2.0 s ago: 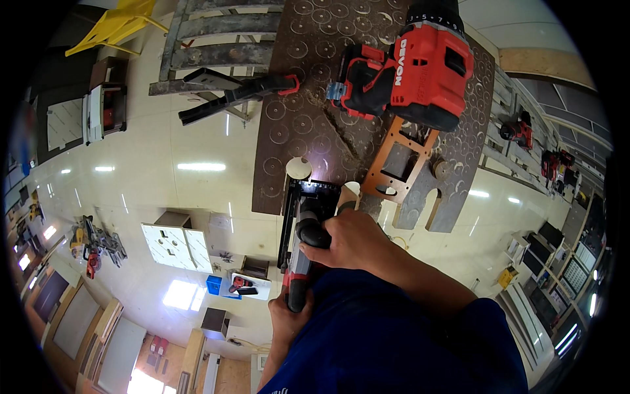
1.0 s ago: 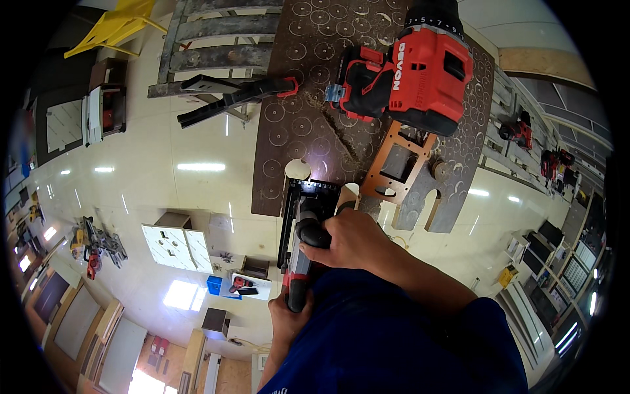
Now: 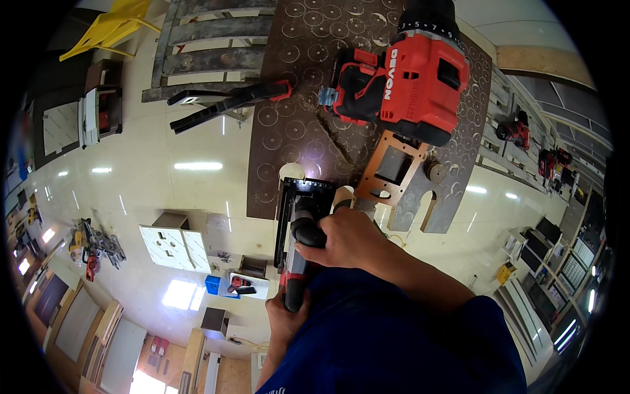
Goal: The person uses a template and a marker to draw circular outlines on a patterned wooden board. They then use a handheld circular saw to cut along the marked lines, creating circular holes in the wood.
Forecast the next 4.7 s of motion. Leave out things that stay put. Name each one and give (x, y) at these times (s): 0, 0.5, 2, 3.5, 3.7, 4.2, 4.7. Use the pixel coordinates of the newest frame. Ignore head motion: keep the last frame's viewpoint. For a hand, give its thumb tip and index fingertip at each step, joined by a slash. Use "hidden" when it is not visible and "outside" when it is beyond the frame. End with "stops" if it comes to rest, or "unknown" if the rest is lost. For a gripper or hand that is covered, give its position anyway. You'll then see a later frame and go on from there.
red and black cordless circular saw: (299, 240) (300, 239) (306, 257) (313, 250) (312, 251) (312, 249) (314, 247)
left hand: (308, 291)/(299, 289) (308, 290)/(299, 290) (324, 285)/(315, 282) (330, 283)/(319, 282) stops
right hand: (301, 251)/(329, 241) (301, 248)/(331, 239) (331, 221)/(354, 218) (343, 211)/(369, 208) (339, 211)/(366, 208) (340, 207)/(371, 204) (342, 205)/(373, 203)

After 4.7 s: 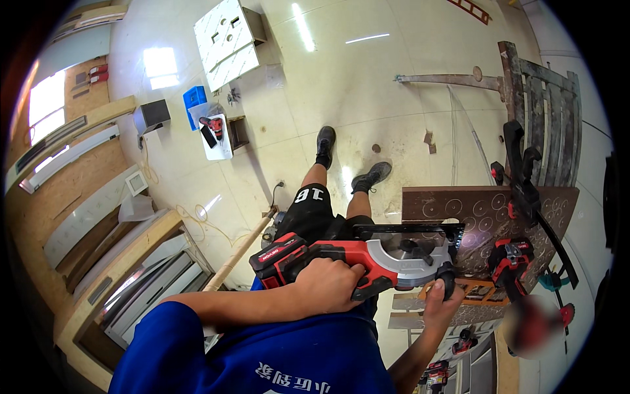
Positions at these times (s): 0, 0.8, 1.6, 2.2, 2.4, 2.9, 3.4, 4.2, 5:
red and black cordless circular saw: (379, 259) (385, 259) (366, 255) (274, 206) (267, 141) (217, 131) (201, 149) (233, 135) (282, 217)
left hand: (364, 294)/(351, 280) (370, 293)/(357, 280) (341, 292)/(334, 271) (244, 217)/(241, 208) (240, 171)/(235, 169) (213, 142)/(209, 143) (201, 159)/(201, 169) (224, 147)/(221, 145) (261, 232)/(253, 227)
right hand: (438, 281)/(434, 294) (444, 280)/(438, 292) (410, 283)/(412, 288) (299, 256)/(327, 240) (338, 237)/(352, 233) (344, 237)/(350, 240) (356, 249)/(354, 251) (348, 274)/(344, 272) (361, 291)/(358, 288)

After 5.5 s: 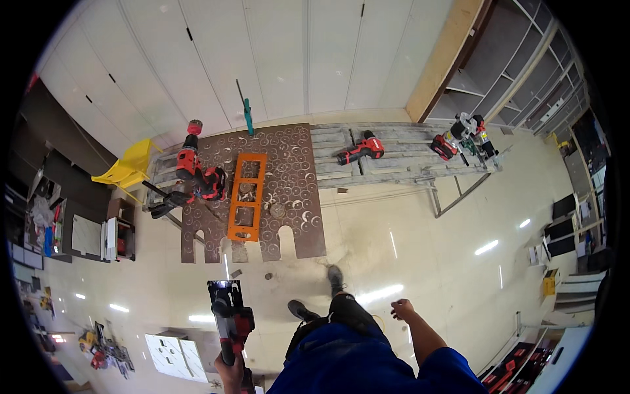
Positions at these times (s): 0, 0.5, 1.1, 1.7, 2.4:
red and black cordless circular saw: (231, 327) (254, 283) (272, 195) (284, 126) (281, 134)
left hand: (237, 352)/(234, 353) (260, 314)/(261, 323) (277, 225)/(282, 238) (295, 143)/(286, 149) (291, 146)/(278, 147)
right hand: (390, 304)/(391, 307) (406, 275)/(406, 278) (386, 229)/(386, 233) (387, 198)/(386, 202) (381, 157)/(381, 161)

